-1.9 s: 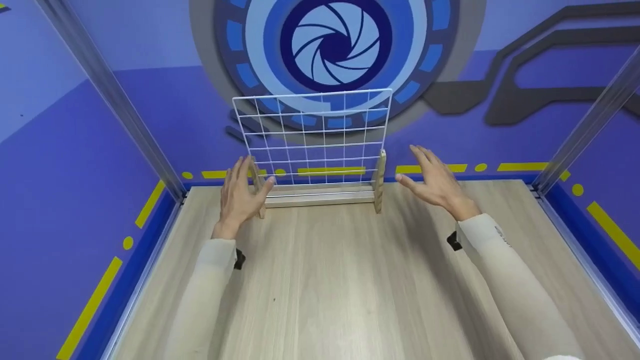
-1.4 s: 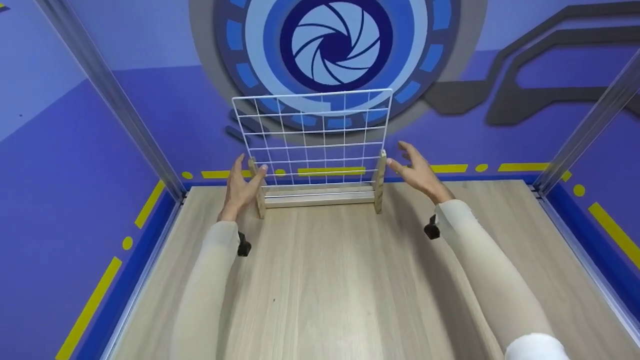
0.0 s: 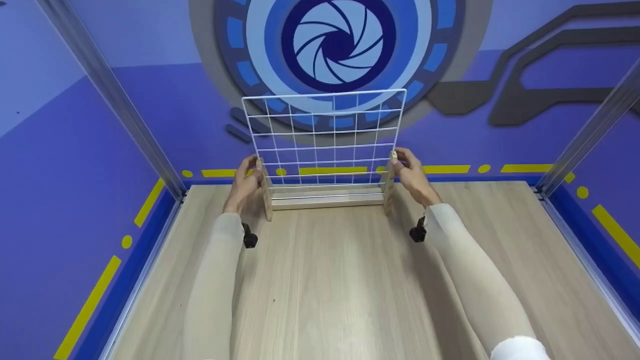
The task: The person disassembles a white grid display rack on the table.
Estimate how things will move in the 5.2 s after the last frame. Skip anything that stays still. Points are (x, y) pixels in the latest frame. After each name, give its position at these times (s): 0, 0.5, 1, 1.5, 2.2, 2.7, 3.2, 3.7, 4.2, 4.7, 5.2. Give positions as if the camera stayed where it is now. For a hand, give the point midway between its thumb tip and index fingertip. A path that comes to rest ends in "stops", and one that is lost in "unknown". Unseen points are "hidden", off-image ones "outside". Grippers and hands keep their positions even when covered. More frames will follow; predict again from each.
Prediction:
white wire grid panel: (325, 148) (340, 151) (354, 152) (363, 154) (379, 159) (392, 162) (407, 164) (420, 167) (430, 169) (441, 171) (452, 175)
wooden rack base: (328, 202) (339, 204) (350, 205) (357, 208) (370, 212) (380, 216) (390, 219) (401, 221) (407, 223) (415, 224) (424, 229)
left hand: (263, 166) (275, 165) (288, 164) (296, 165) (310, 164) (322, 163) (334, 162) (346, 161) (354, 161) (363, 162) (373, 162)
right hand: (396, 159) (410, 163) (426, 167) (437, 171) (453, 179) (467, 186) (481, 194) (496, 201) (505, 204) (514, 209) (528, 217)

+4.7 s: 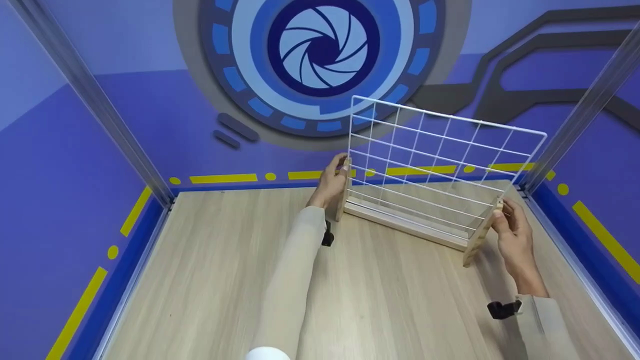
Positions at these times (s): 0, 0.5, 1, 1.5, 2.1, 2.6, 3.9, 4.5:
white wire grid panel: (427, 172) (438, 176) (447, 180) (451, 180) stops
wooden rack base: (404, 225) (412, 229) (417, 233) stops
left hand: (352, 164) (362, 165) (371, 162) (375, 159) (375, 160) (380, 164) (442, 187) (451, 189)
right hand: (498, 207) (511, 215) (520, 224) (522, 228) stops

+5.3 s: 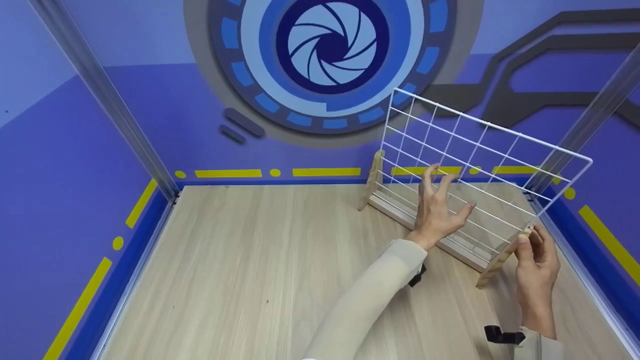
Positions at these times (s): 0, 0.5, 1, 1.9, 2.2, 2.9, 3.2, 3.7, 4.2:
white wire grid panel: (459, 180) (458, 180) (458, 181) (459, 178) (460, 175) (463, 168) (464, 165) (466, 158) (468, 154)
left hand: (469, 193) (473, 193) (472, 194) (473, 191) (474, 188) (479, 181) (480, 179) (482, 172) (486, 167)

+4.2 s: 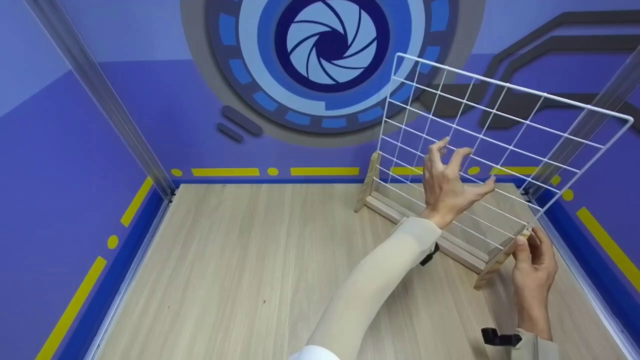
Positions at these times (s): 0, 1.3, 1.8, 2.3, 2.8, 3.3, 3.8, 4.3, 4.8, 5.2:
white wire grid panel: (468, 155) (475, 149) (477, 142) (485, 134) (489, 130) (493, 129) (496, 129) (491, 131) (474, 130) (460, 133)
left hand: (486, 169) (493, 164) (493, 156) (503, 151) (507, 147) (511, 146) (513, 147) (509, 147) (492, 146) (477, 148)

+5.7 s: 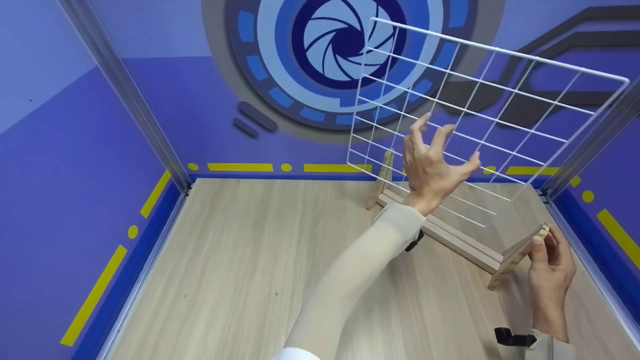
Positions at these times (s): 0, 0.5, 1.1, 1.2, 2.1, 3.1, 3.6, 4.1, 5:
white wire grid panel: (451, 129) (424, 129) (388, 131) (383, 131) (344, 141) (299, 165) (283, 172) (273, 180) (270, 194)
left hand: (468, 144) (442, 143) (407, 145) (402, 145) (366, 150) (324, 163) (309, 167) (299, 174) (294, 188)

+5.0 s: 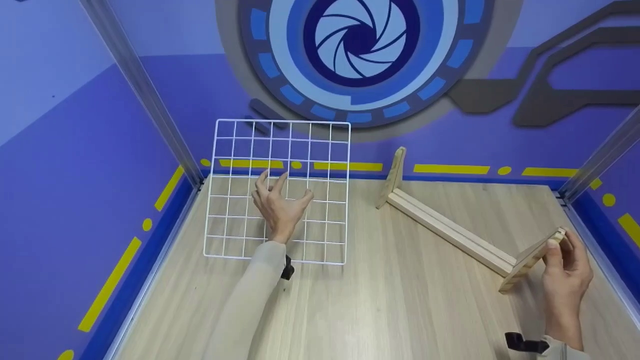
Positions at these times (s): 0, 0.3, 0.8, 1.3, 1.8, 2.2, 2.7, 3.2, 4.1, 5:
white wire grid panel: (279, 191) (277, 195) (276, 201) (277, 206) (278, 209) (279, 212) (278, 214) (281, 216) (284, 216) (283, 221)
left hand: (303, 185) (302, 189) (300, 195) (301, 200) (301, 203) (302, 205) (301, 207) (304, 210) stops

